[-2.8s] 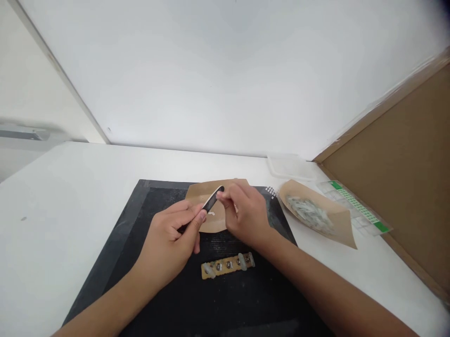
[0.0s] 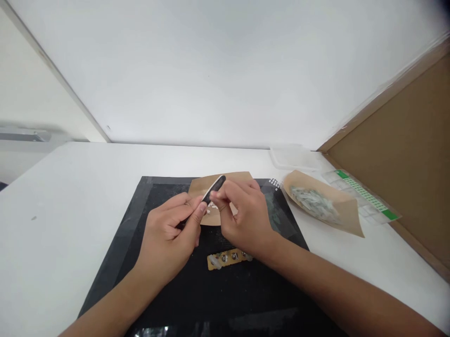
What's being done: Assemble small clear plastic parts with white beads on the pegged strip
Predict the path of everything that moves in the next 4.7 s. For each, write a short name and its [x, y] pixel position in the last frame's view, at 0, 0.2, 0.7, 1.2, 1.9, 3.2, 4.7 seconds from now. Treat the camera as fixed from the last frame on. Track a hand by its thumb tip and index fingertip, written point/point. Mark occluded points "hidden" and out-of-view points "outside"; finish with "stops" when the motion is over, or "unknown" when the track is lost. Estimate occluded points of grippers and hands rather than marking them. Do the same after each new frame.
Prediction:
black nail file: [204, 200] [204, 200] [205, 200] [206, 200] [213, 207] [215, 208] [220, 208]
clear plastic nail tip: [212, 194] [217, 185] [218, 185] [215, 189] [241, 203] [236, 213] [231, 221]
left hand: [207, 205]/[202, 240] [206, 205]/[201, 239] [206, 205]/[203, 238] [207, 205]/[201, 238] [213, 213]/[222, 195] [214, 214]/[222, 191] [223, 221]/[232, 221]
right hand: [220, 191]/[226, 206] [222, 189]/[226, 203] [221, 191]/[226, 206] [220, 193]/[226, 208] [242, 203]/[246, 201] [235, 214]/[238, 213] [230, 231]/[235, 226]

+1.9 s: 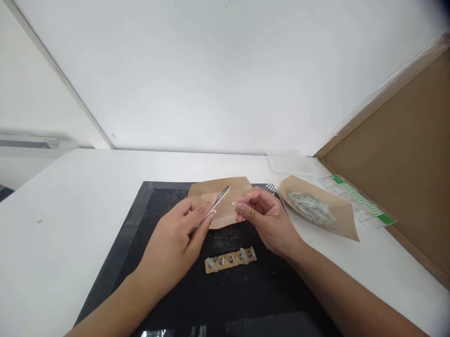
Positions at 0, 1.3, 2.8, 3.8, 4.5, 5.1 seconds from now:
black nail file: [210, 210] [212, 211] [216, 210] [216, 218] stops
clear plastic nail tip: [236, 206] [231, 216] [227, 223] [227, 211] [224, 203] [223, 201]
left hand: [209, 215]/[218, 198] [210, 216]/[218, 194] [219, 223]/[227, 223] [217, 224]/[226, 226] [215, 224]/[226, 224] [216, 224]/[226, 222]
right hand: [237, 205]/[241, 204] [230, 216]/[233, 215] [225, 232]/[230, 228] [232, 212]/[231, 221] [229, 208]/[228, 221] [230, 202]/[232, 213]

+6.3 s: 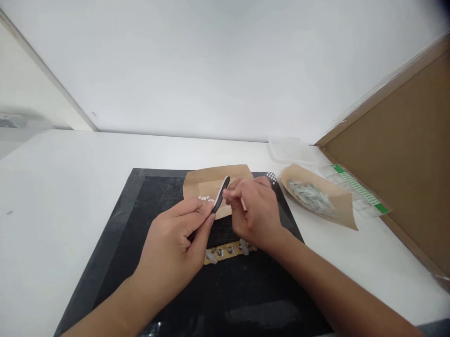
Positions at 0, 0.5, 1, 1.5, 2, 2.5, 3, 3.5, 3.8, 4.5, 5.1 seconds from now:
black nail file: [214, 210] [213, 209] [213, 207] [206, 201] [219, 209] [220, 210] [181, 182] [172, 204] [180, 190] stops
clear plastic nail tip: [224, 193] [220, 198] [220, 202] [226, 200] [232, 203] [236, 199] [235, 203] [230, 218] [229, 227] [227, 227] [226, 223]
left hand: [212, 214]/[225, 212] [213, 213]/[224, 215] [213, 213]/[225, 212] [209, 207]/[216, 206] [217, 216]/[228, 210] [220, 218]/[235, 214] [186, 191]/[184, 178] [180, 189]/[172, 199] [225, 231]/[230, 226] [221, 220]/[228, 231] [225, 227]/[224, 220]
right hand: [231, 192]/[234, 205] [229, 194]/[233, 207] [229, 195]/[234, 208] [229, 200]/[233, 209] [235, 202]/[242, 207] [238, 197]/[247, 205] [238, 205]/[246, 207] [232, 219]/[243, 227] [234, 227]/[246, 240] [242, 231]/[249, 249] [237, 226]/[242, 240]

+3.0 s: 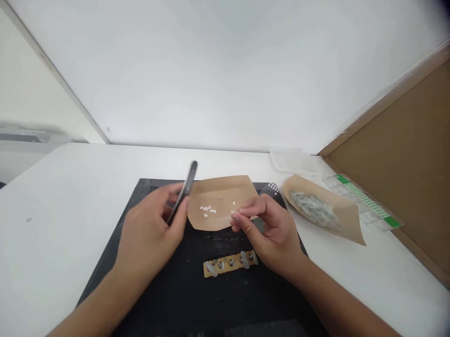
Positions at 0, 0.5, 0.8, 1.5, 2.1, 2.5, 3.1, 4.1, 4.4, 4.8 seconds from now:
black nail file: [183, 193] [174, 214] [181, 201] stops
clear plastic nail tip: [233, 214] [229, 229] [227, 238] [225, 238] [225, 234] [227, 234] [228, 234] [232, 234] [235, 227] [246, 208]
left hand: [188, 201]/[186, 189] [182, 200]/[174, 209] [223, 242]/[228, 238] [219, 231]/[227, 242] [223, 238]/[223, 231] [221, 233]/[226, 236] [224, 236]/[226, 238] [225, 231]/[221, 243] [206, 212]/[202, 221] [174, 204]/[163, 207]
right hand: [236, 217]/[244, 219] [230, 230]/[241, 238] [232, 238]/[244, 252] [240, 243]/[246, 261] [235, 237]/[240, 252] [228, 235]/[233, 236] [229, 240]/[234, 236] [231, 239]/[228, 231] [238, 227]/[238, 229] [250, 204]/[246, 209]

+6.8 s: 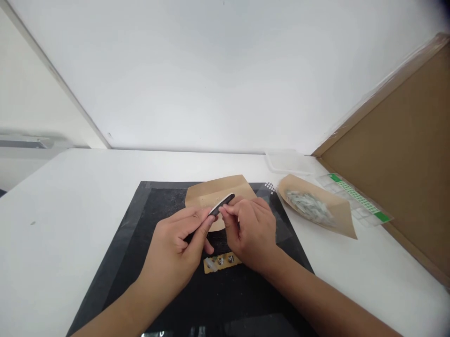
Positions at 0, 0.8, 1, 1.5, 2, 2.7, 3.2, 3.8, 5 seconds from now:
black nail file: [209, 216] [208, 215] [207, 215] [193, 203] [157, 202] [163, 203] [150, 217] stops
clear plastic nail tip: [221, 209] [217, 211] [220, 205] [224, 203] [226, 226] [224, 227] [223, 236] [224, 243] [222, 249]
left hand: [212, 218]/[218, 239] [212, 217]/[212, 248] [211, 217]/[212, 246] [197, 205]/[199, 204] [162, 200]/[164, 197] [167, 198]/[165, 196] [225, 242]/[226, 239] [227, 247]/[221, 257] [222, 254]/[214, 268]
right hand: [224, 208]/[227, 218] [222, 206]/[227, 216] [223, 204]/[228, 215] [224, 204]/[229, 213] [227, 227]/[241, 231] [230, 229]/[232, 238] [232, 238]/[242, 258] [226, 246]/[234, 252] [219, 270]/[224, 247]

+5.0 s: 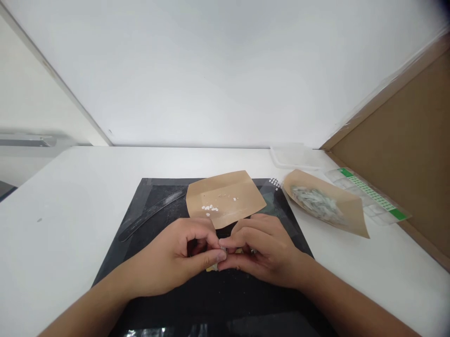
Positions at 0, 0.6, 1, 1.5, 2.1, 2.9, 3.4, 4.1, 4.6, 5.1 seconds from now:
clear plastic nail tip: [223, 249] [225, 257] [221, 260] [220, 261] [222, 259] hidden hidden hidden [225, 262] [224, 259]
left hand: [223, 254]/[214, 269] [209, 222]/[216, 229] [214, 237]/[213, 246] [217, 254]/[215, 264] [220, 265]/[222, 268] [229, 265]/[224, 267] [230, 263]/[226, 267] [228, 263]/[221, 267] [226, 268]/[224, 264] [216, 263]/[205, 262]
right hand: [220, 271]/[225, 247] [222, 277]/[231, 250] [218, 278]/[230, 252] [217, 277]/[230, 254] [218, 279]/[229, 253] [259, 234]/[257, 215] [260, 239]/[256, 218] [249, 237]/[248, 220] [254, 231]/[252, 212] [252, 221]/[252, 217]

